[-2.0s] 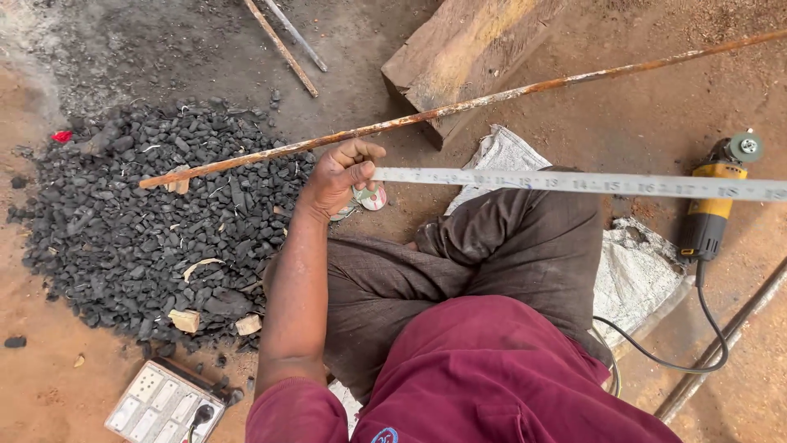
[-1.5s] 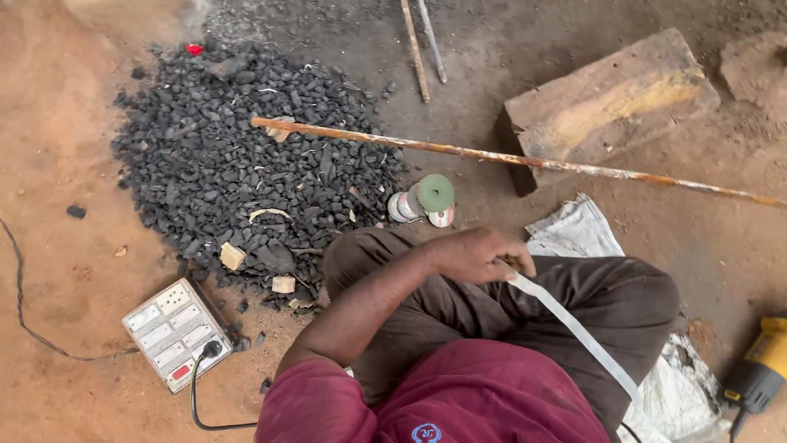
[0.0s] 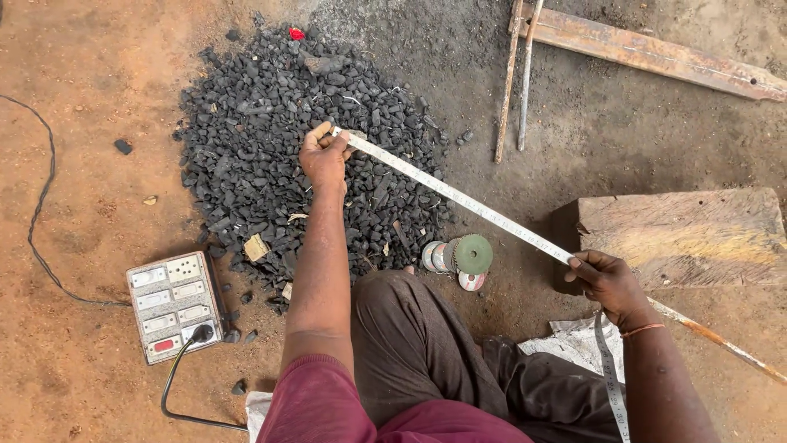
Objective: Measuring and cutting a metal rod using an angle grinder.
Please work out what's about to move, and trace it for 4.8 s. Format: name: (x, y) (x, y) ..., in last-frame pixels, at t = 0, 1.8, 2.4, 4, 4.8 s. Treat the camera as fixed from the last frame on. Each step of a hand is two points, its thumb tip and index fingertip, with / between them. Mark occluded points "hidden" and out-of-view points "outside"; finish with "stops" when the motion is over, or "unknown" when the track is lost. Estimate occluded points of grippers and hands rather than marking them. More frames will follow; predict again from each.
long rusty metal rod: (652, 304) (646, 315) (610, 295) (597, 286) (590, 283)
blue and white measuring tape: (529, 236) (613, 295) (622, 301) (587, 282) (654, 282)
left hand: (343, 134)/(327, 123) (298, 119)/(298, 124) (269, 109)/(266, 105) (254, 102)/(254, 96) (439, 83)/(437, 70)
right hand: (573, 261)/(567, 262) (769, 380)/(771, 366) (742, 360)/(739, 356) (714, 351)/(713, 345) (689, 326)/(693, 320)

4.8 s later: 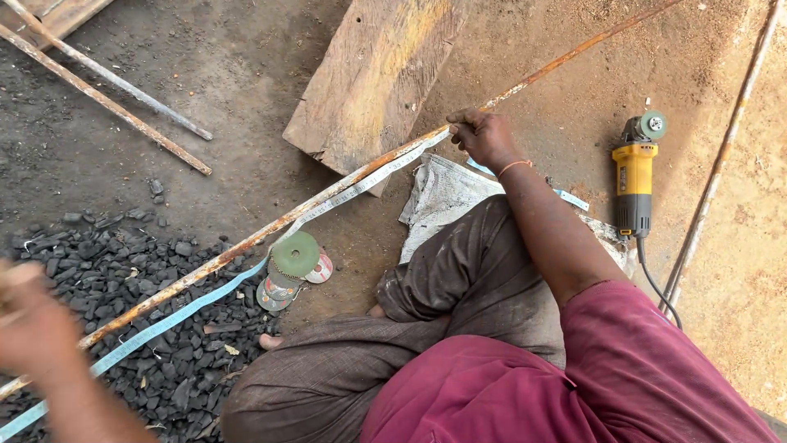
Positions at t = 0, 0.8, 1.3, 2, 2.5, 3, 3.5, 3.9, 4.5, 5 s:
long rusty metal rod: (412, 145) (419, 148) (378, 149) (375, 147) (334, 156) (305, 166) (304, 176) (302, 190) (320, 175) (312, 172)
blue and white measuring tape: (344, 197) (347, 212) (315, 239) (334, 242) stops
left hand: (27, 276)/(13, 266) (409, 150)/(407, 149) (395, 142)/(383, 137) (387, 146)/(387, 149) (363, 143)/(360, 136) (323, 163)/(306, 172) (307, 183)/(293, 197) (308, 189)/(295, 202) (324, 180)/(312, 196) (315, 181)/(303, 192)
right hand: (451, 129)/(449, 121) (440, 141)/(438, 135) (436, 112)/(437, 113) (490, 68)/(484, 69) unknown

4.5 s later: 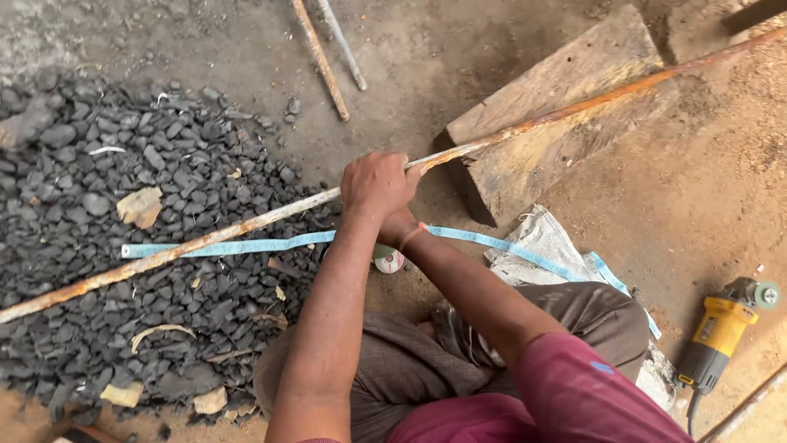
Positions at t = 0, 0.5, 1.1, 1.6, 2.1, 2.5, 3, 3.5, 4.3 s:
long rusty metal rod: (424, 162) (420, 157) (419, 153) (415, 158) (361, 218) stops
blue and white measuring tape: (437, 230) (437, 230) (437, 230) (437, 230) (437, 230) (418, 201) (419, 201) (332, 307) outside
left hand: (422, 169)/(400, 176) (413, 165)/(393, 168) (409, 163)/(391, 166) (411, 169)/(391, 162) (289, 131)/(216, 91) (187, 275)/(163, 264) (304, 262)/(271, 226) (379, 271)/(316, 210) unknown
right hand: (356, 205)/(354, 192) (431, 155)/(426, 147) (433, 166)/(432, 165) (442, 231)/(437, 207) (462, 227)/(462, 187) (461, 202)/(461, 190) (466, 196)/(469, 188) (367, 254)/(368, 240) (312, 253)/(249, 136)

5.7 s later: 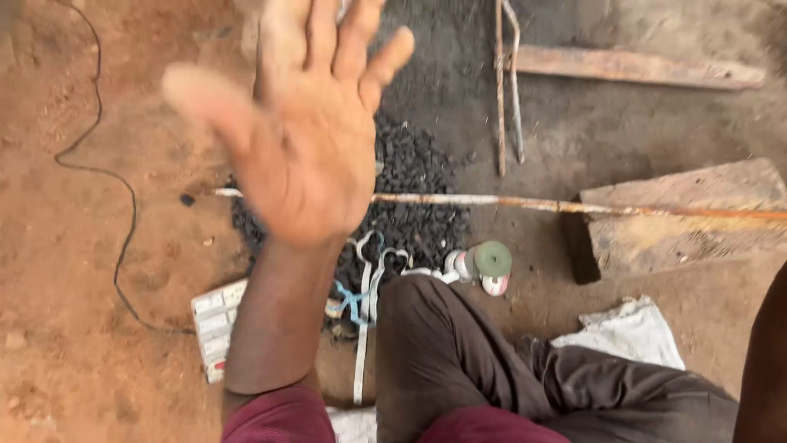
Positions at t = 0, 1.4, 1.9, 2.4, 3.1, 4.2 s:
long rusty metal rod: (547, 206) (619, 253) (642, 251) (638, 252) (652, 242) (699, 260)
yellow and black angle grinder: hidden outside outside outside outside (765, 390)
left hand: (197, 86)/outside (456, 232)/(444, 229) (526, 235)/(511, 229) (513, 241)/(489, 236) (570, 230)/(546, 226) (568, 239)/(550, 231)
right hand: (773, 79)/(682, 32) outside outside outside outside (735, 412)/(742, 393)

